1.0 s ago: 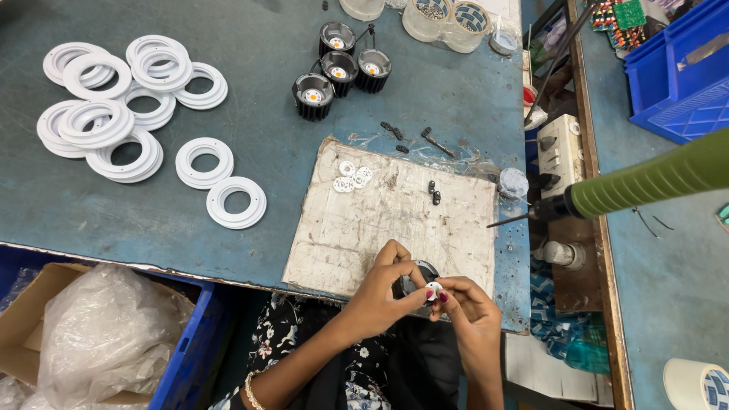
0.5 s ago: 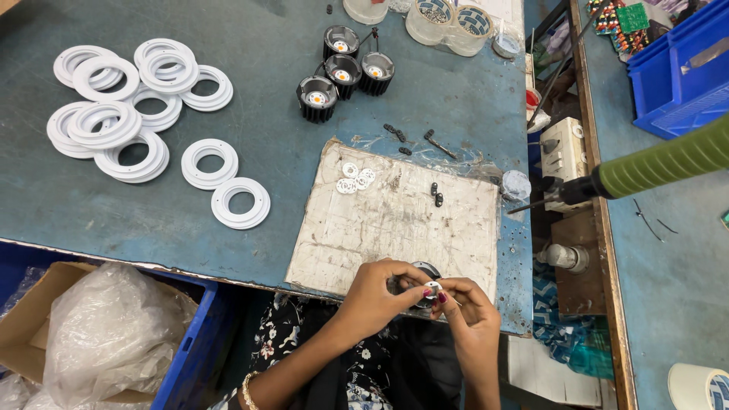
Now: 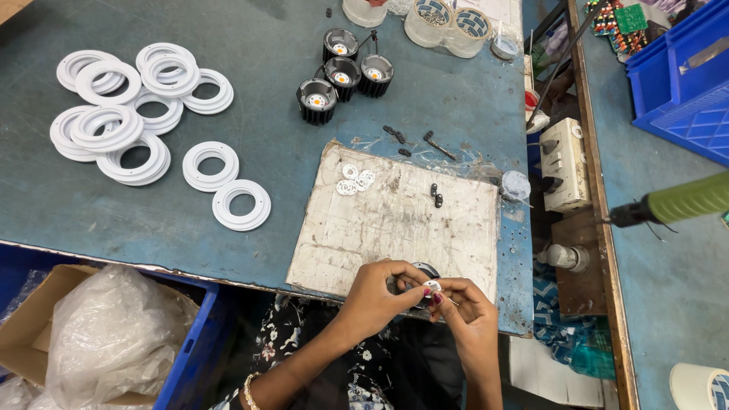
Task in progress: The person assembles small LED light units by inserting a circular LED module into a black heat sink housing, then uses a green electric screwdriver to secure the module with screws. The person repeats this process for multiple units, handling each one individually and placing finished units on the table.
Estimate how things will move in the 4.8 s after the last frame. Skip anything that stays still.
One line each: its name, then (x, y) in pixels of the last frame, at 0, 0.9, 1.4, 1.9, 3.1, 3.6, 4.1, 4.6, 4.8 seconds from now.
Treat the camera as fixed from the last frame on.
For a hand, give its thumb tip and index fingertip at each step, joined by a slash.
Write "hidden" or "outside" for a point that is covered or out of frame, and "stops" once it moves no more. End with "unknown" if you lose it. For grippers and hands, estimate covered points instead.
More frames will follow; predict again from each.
black heat sink housing: (419, 282) (422, 291) (419, 301) (419, 301) (419, 301) (419, 301) (418, 288) stops
right hand: (438, 296)/(434, 286) (404, 315)/(425, 264) (442, 294)/(438, 282) (439, 298)/(438, 279) (433, 292)/(432, 286) (440, 297)/(436, 285) (406, 310)/(424, 263) (439, 289)/(434, 278) (439, 290)/(436, 281)

